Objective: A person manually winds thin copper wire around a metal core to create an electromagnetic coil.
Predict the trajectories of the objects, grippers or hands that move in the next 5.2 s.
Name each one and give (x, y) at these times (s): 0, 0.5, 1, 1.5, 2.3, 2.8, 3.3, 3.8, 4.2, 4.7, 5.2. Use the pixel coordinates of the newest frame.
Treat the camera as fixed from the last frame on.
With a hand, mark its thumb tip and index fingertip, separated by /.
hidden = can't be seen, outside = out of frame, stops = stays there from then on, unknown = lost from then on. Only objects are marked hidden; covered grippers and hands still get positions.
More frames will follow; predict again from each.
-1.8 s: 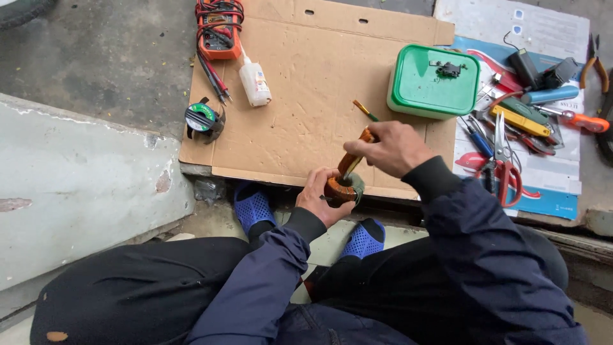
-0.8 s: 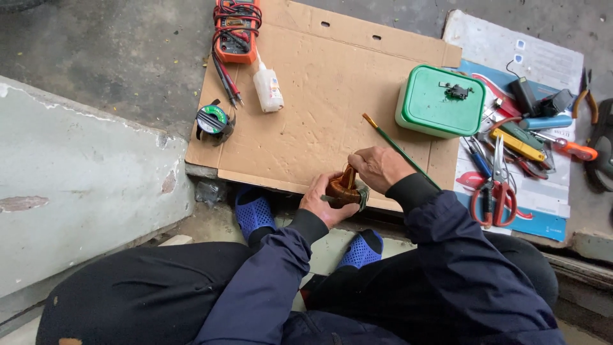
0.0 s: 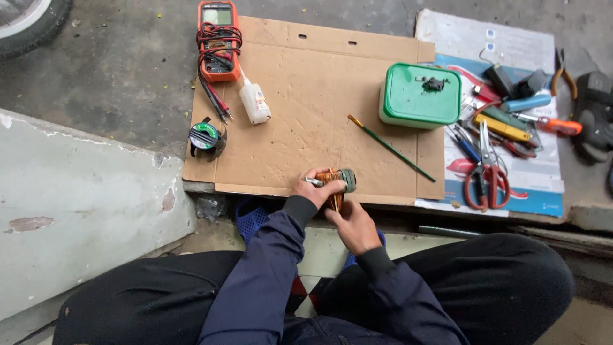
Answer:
flat shuttle wound with copper wire: (337, 199) (338, 212) (346, 223) (364, 244) (378, 238) (369, 236) (366, 248) (362, 245) (365, 247) (370, 238) (366, 238)
left hand: (344, 185)/(328, 170) (345, 181)/(328, 169) (336, 180)/(331, 167) (336, 180)/(331, 166) (337, 182)/(332, 168) (338, 174)/(330, 162) (338, 170)/(327, 159) (341, 174)/(330, 164) (337, 185)/(334, 153) (339, 196)/(332, 167) (337, 191)/(331, 164)
right hand: (327, 211)/(340, 210) (334, 227)/(345, 237) (346, 238)/(343, 243) (361, 257)/(352, 256) (361, 244)/(359, 234) (370, 234)/(360, 247) (371, 228)/(355, 237) (352, 230)/(347, 226) (352, 235)/(350, 234) (360, 228)/(353, 234) (355, 230)/(353, 244)

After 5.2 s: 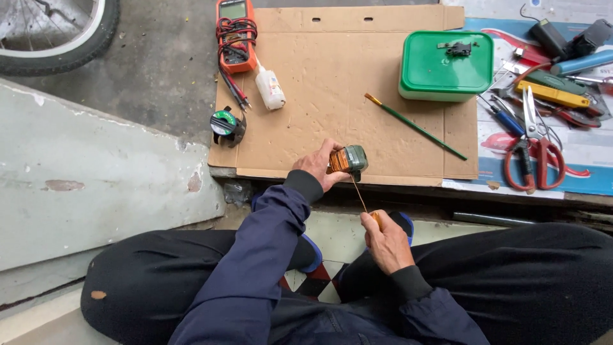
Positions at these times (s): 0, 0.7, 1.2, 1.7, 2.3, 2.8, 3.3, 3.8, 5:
flat shuttle wound with copper wire: (375, 223) (381, 194) (358, 155) (363, 145) (353, 137) (363, 130) (359, 81) (338, 102) (343, 161)
left hand: (346, 177)/(339, 151) (345, 178)/(339, 154) (346, 182)/(341, 156) (350, 177)/(343, 159) (354, 166)/(347, 154) (352, 166)/(344, 155) (349, 164)/(342, 156) (342, 153)/(317, 151) (345, 154)/(331, 152)
right hand: (364, 215)/(363, 230) (363, 188)/(365, 213) (342, 155)/(356, 176) (346, 144)/(354, 164) (338, 139)/(349, 157) (363, 139)/(367, 143) (345, 79)/(352, 65) (329, 93)/(339, 80) (323, 139)/(333, 148)

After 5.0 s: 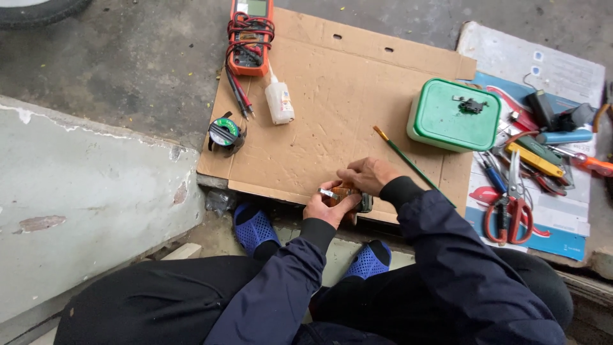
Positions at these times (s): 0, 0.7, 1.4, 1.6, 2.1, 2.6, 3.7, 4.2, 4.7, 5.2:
flat shuttle wound with copper wire: (352, 199) (354, 220) (364, 257) (372, 269) (375, 271) (387, 300) (403, 315) (385, 326) (382, 317) (386, 324)
left hand: (360, 197)/(340, 185) (364, 205)/(351, 192) (356, 200)/(346, 193) (355, 200)/(346, 183) (358, 203)/(372, 185) (361, 201)/(359, 187) (359, 199)/(351, 188) (364, 199)/(356, 188) stops
right hand: (338, 173)/(342, 181) (343, 222)/(346, 226) (358, 271)/(360, 283) (369, 282)/(367, 285) (372, 283)/(370, 287) (386, 314)/(381, 320) (401, 332)/(395, 321) (387, 344)/(374, 322) (379, 338)/(369, 303) (381, 323)/(365, 312)

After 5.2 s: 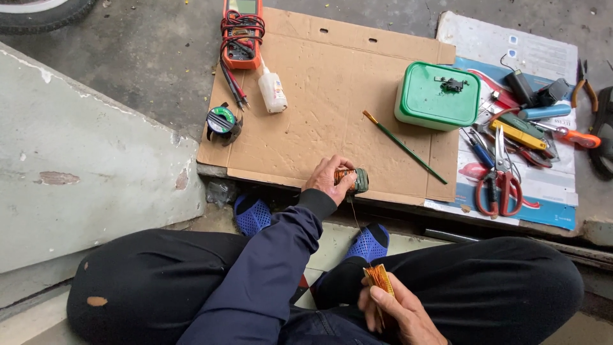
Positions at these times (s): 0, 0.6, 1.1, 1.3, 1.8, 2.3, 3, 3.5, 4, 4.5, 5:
flat shuttle wound with copper wire: (381, 288) (404, 274) (406, 273) (407, 276) (406, 282) (406, 282) (406, 285) (410, 291) (405, 268) (399, 217) (380, 220)
left hand: (352, 176)/(349, 169) (351, 177)/(348, 170) (347, 201)/(354, 175) (341, 198)/(351, 171) (343, 199)/(352, 171) (342, 198)/(351, 170) (344, 196)/(352, 167) (346, 194)/(350, 165) (348, 196)/(347, 168) stops
right hand: (376, 286)/(362, 280) (394, 268)/(378, 256) (397, 267)/(383, 249) (399, 269)/(385, 251) (398, 276)/(383, 262) (398, 277)/(385, 266) (403, 271)/(389, 274) (416, 265)/(389, 268) (386, 263)/(394, 232) (388, 197)/(389, 187) (375, 202)/(370, 216)

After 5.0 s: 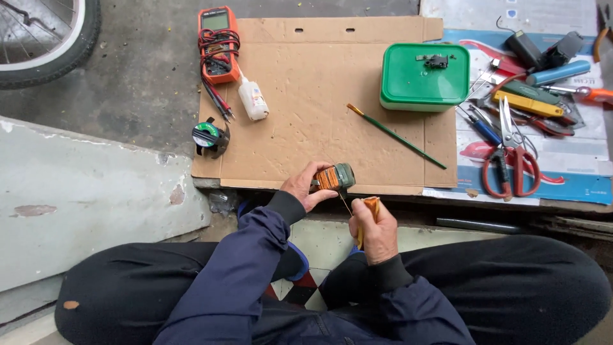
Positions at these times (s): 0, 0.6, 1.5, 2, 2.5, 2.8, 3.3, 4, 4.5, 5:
flat shuttle wound with copper wire: (367, 218) (366, 222) (331, 149) (323, 149) (319, 138) (322, 131) (317, 126) (330, 128) (317, 147) (326, 161)
left hand: (339, 196)/(331, 168) (335, 195)/(330, 166) (336, 198)/(329, 166) (337, 189)/(328, 174) (338, 183)/(331, 173) (331, 178)/(313, 176) (336, 174)/(319, 180) (332, 176)/(315, 183) (339, 188)/(316, 179) (341, 191)/(317, 179)
right hand: (359, 200)/(357, 215) (354, 208)/(354, 221) (311, 127)/(322, 142) (301, 132)/(314, 146) (291, 133)/(308, 152) (300, 133)/(326, 143) (309, 142)/(314, 129) (315, 141)/(321, 132) (322, 146)/(315, 140) (328, 152)/(317, 152)

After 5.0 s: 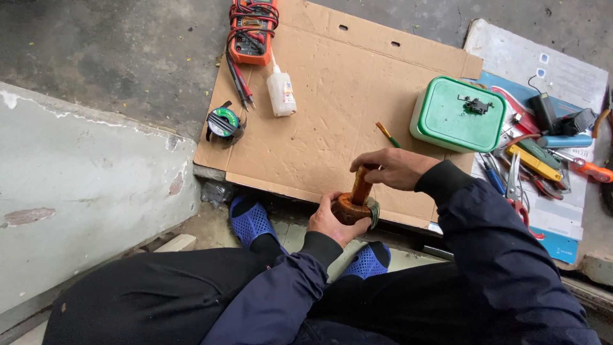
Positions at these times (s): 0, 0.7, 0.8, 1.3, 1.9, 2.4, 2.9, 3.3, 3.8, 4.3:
toroidal core with copper windings and green wrap: (354, 210) (355, 205) (355, 207) (354, 205) (357, 188) (357, 192) (356, 198) (354, 193) stops
flat shuttle wound with copper wire: (362, 185) (354, 197) (355, 203) (351, 209) (357, 202) (361, 218) (357, 217) (365, 230) (366, 231) (379, 239)
left hand: (372, 220)/(340, 195) (367, 209)/(341, 194) (368, 210)/(343, 194) (366, 206)/(342, 182) (365, 190)/(350, 166) (362, 192)/(349, 168) (363, 197)/(346, 179) (355, 197)/(346, 179) (355, 196)/(354, 179) (355, 195)/(351, 184)
right hand: (369, 178)/(352, 171) (344, 174)/(346, 184) (342, 172)/(343, 181) (366, 222)/(373, 215) (347, 210)/(344, 220) (356, 229)/(353, 238) (354, 219)/(357, 218) (359, 239)/(365, 229) (358, 238)/(359, 234) (372, 243)/(367, 249)

